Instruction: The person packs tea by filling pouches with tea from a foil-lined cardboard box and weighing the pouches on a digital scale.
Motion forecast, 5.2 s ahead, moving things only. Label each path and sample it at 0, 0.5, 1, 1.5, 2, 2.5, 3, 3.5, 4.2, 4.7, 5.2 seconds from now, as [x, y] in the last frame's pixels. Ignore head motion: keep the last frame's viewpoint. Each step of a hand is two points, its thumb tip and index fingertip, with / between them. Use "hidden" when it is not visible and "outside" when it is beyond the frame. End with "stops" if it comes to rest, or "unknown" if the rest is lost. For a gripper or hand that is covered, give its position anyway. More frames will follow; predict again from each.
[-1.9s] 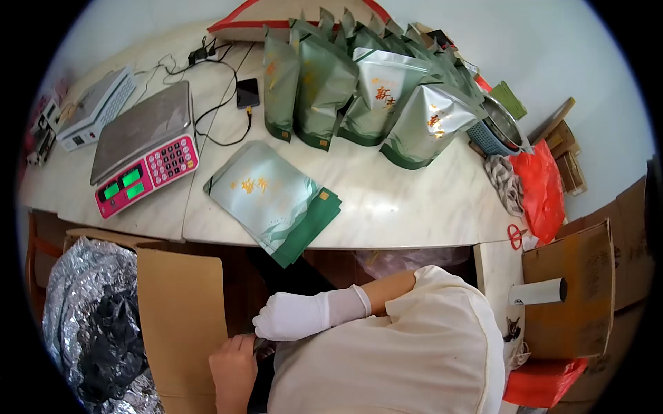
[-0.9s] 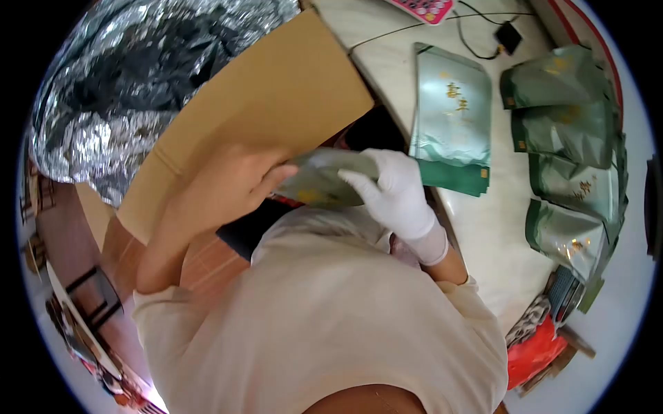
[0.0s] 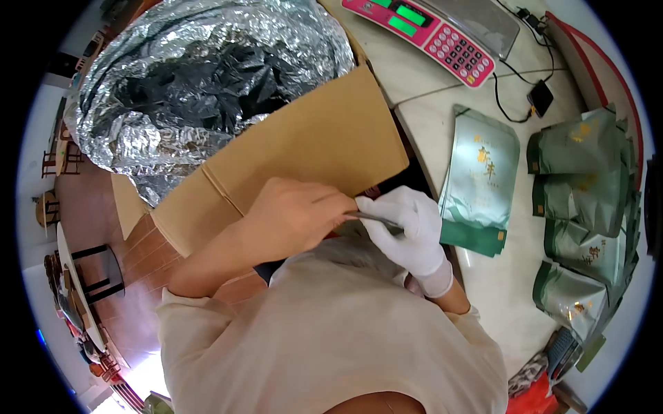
filled green tea pouch: [358, 226] [372, 228] [358, 218] [442, 275] [562, 300] [578, 273] [574, 276] [574, 276] hidden hidden hidden
large silver foil liner bag: [207, 88] [207, 88] [207, 88] [207, 88] [207, 88] [207, 88] [207, 88] [207, 88] [215, 130] [180, 124] [179, 135]
left hand: [348, 220]/[348, 210] [302, 217]/[314, 206] [323, 210]/[331, 193] [392, 243]/[416, 247] [418, 189]/[415, 186] [388, 200]/[394, 195] [344, 204]/[352, 200] [296, 181]/[302, 175] [177, 179]/[174, 160] [161, 191]/[149, 176] [168, 197]/[160, 187]
right hand: [364, 218]/[361, 204] [400, 227]/[406, 213] [395, 241]/[395, 230] [450, 292]/[465, 286] [588, 353]/[593, 342] [598, 300]/[603, 305] [439, 189]/[481, 174] [444, 196]/[457, 192] [248, 119]/[248, 103] [285, 150]/[288, 149] [266, 118]/[266, 108]

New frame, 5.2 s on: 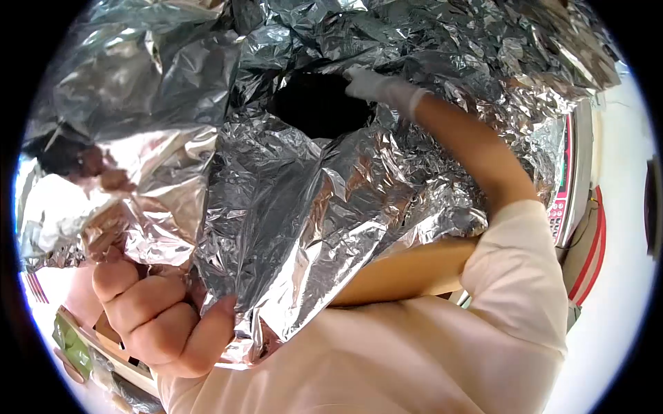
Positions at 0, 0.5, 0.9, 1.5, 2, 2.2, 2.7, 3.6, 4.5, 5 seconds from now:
large silver foil liner bag: [300, 150] [287, 129] [294, 126] [291, 125] [292, 130] [291, 131] [290, 130] [298, 123] [296, 129] [294, 130]
left hand: [232, 299]/[232, 303] [236, 282]/[227, 285] [237, 279]/[238, 279] [243, 274]/[237, 270] [238, 274]/[239, 274] [241, 271]/[238, 271] [237, 276]/[235, 284] [248, 274]/[241, 282] [235, 265]/[237, 283] [234, 281]/[221, 283]
right hand: [345, 96]/[345, 77] [324, 127]/[342, 90] [310, 143]/[278, 104] [314, 110]/[309, 93] [327, 90]/[305, 89] [356, 77]/[343, 74] [358, 98]/[356, 96] [311, 144]/[281, 98] [311, 89]/[309, 76] [325, 79]/[320, 83]

